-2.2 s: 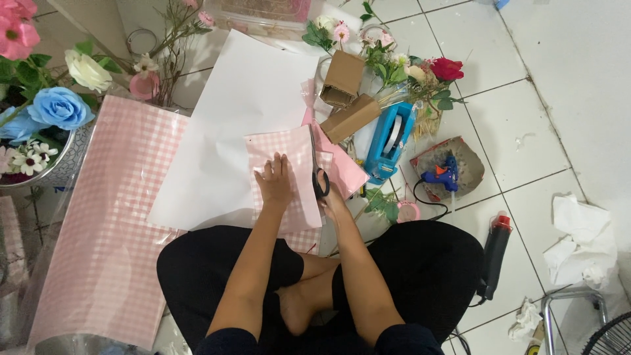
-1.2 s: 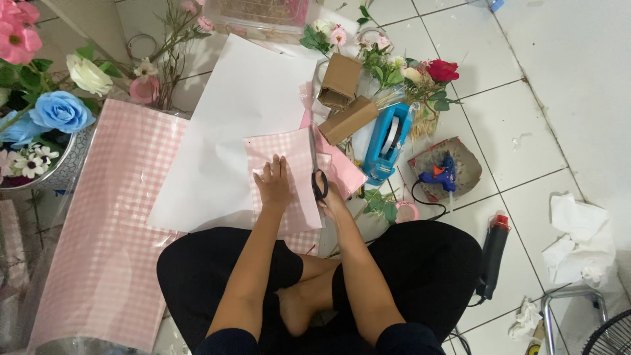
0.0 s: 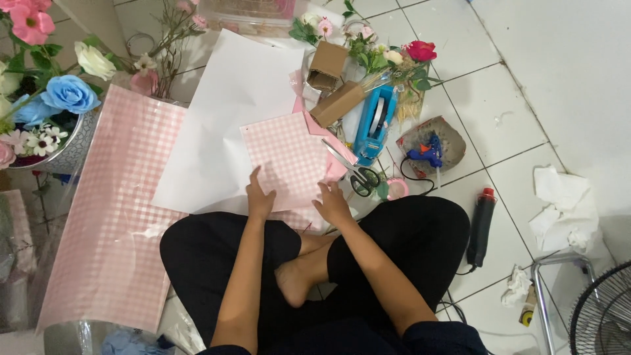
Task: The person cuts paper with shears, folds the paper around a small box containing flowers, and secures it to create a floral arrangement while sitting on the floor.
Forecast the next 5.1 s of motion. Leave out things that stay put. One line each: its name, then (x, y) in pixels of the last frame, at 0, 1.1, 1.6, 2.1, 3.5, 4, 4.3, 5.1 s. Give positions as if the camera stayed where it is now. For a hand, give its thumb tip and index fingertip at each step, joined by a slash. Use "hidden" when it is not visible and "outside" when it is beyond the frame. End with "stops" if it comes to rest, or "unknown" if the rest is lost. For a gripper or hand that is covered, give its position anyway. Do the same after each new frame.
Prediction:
pink gingham sheet with white back: (286, 161) (238, 157) (247, 160) (259, 160) (203, 146) (228, 151) stops
pink gingham sheet with white back: hidden (281, 148) (281, 148) (281, 148) (281, 148) (281, 148) (271, 147) (272, 97)
pink gingham sheet with white back: hidden hidden hidden hidden (147, 147) (183, 144) (182, 142) (173, 140)
left hand: (272, 191)/(259, 167) (239, 198)/(240, 178) (241, 199)/(238, 180) (235, 188)/(225, 175) (220, 191)/(215, 172) (230, 191)/(226, 174) (228, 188)/(225, 174) (227, 187)/(221, 175)
right hand: (314, 201)/(321, 185) (308, 195)/(301, 184) (299, 182)/(299, 174) (295, 189)/(297, 178) (302, 190)/(304, 174) (310, 190)/(311, 175) (308, 170)/(307, 155) (338, 133)/(333, 123)

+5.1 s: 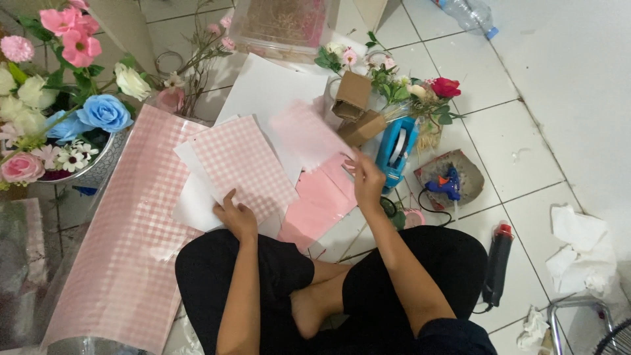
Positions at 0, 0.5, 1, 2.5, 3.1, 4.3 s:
pink gingham sheet with white back: (244, 168) (230, 170) (230, 170) (289, 166) (290, 194) (288, 167)
pink gingham sheet with white back: (311, 136) (311, 192) (301, 190) (321, 165) stops
pink gingham sheet with white back: (195, 163) (205, 176) stops
left hand: (239, 205)/(233, 192) (279, 207)/(266, 186) (285, 216)/(271, 184) (262, 199)/(274, 194) (257, 196)/(261, 188) (288, 214)/(285, 207)
right hand: (356, 160)/(352, 149) (327, 209)/(317, 202) (333, 212)/(330, 196) (323, 188)/(327, 179) (323, 210)/(316, 200) (310, 206)/(311, 203)

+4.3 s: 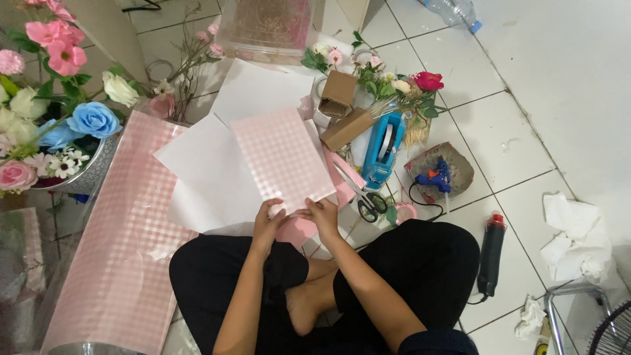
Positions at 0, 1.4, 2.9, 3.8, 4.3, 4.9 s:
pink gingham sheet with white back: (282, 161) (273, 163) (275, 158) stops
cardboard box with pink and white flowers: (337, 94) (306, 183) (292, 205) (289, 207) (288, 206) (296, 216)
left hand: (283, 206)/(281, 200) (267, 200)/(270, 187) (274, 211)/(274, 202) (269, 210)/(271, 201) (271, 204)/(271, 202) (279, 198)/(272, 201)
right hand: (306, 199)/(308, 197) (317, 217)/(322, 188) (285, 225)/(296, 188) (283, 227)/(297, 193) (282, 222)/(297, 190) (311, 194)/(315, 183)

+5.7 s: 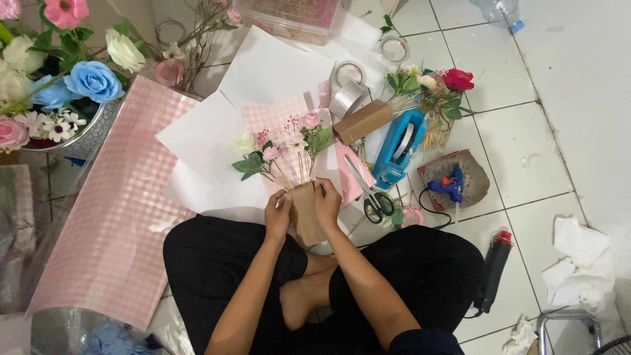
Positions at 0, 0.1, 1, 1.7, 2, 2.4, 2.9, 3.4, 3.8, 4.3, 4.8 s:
pink gingham sheet with white back: (282, 138) (283, 137) (291, 142) (290, 140) (289, 137) (307, 127) (305, 134) (300, 141) (302, 147) (298, 145) (295, 146)
cardboard box with pink and white flowers: (307, 211) (308, 211) (308, 212) (305, 210) (306, 210) (302, 203) (297, 216) (293, 218) (304, 212) stops
left hand: (288, 194)/(283, 191) (290, 195)/(285, 191) (288, 192)/(279, 195) (290, 194)/(268, 190) (293, 195)/(292, 193) (296, 196)/(290, 189) (298, 190)/(291, 182) (293, 183)/(290, 186) (293, 179)/(292, 186) (291, 178)/(279, 177) (288, 187)/(281, 189)
right hand: (317, 182)/(315, 179) (320, 184)/(318, 180) (297, 199)/(322, 183) (302, 196)/(325, 182) (305, 194)/(319, 183) (300, 199)/(312, 179) (290, 210)/(292, 188) (295, 207)/(290, 196) (316, 189)/(320, 184) (322, 182)/(317, 175) (313, 182)/(311, 175)

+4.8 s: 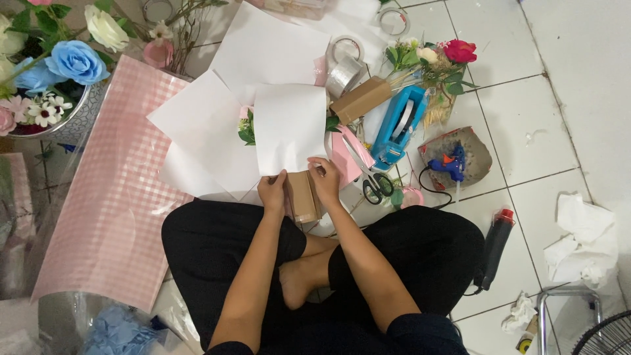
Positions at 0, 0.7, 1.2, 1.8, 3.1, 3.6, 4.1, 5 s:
left hand: (284, 171)/(278, 173) (282, 167)/(276, 167) (276, 173)/(273, 175) (285, 169)/(276, 173) (279, 168)/(273, 172) (281, 167)/(262, 169) (276, 171)/(279, 169) (311, 186)/(303, 165)
right hand: (309, 164)/(308, 158) (310, 169)/(311, 159) (316, 167)/(316, 156) (320, 165)/(342, 155) (311, 163)/(314, 168) stops

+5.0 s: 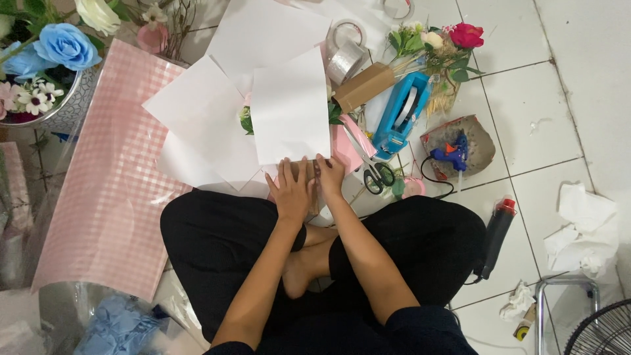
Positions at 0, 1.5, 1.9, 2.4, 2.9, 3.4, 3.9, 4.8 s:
left hand: (313, 178)/(305, 156) (297, 179)/(294, 159) stops
right hand: (316, 156)/(316, 162) (294, 174)/(301, 158) (295, 173)/(304, 158) (297, 173)/(306, 159) stops

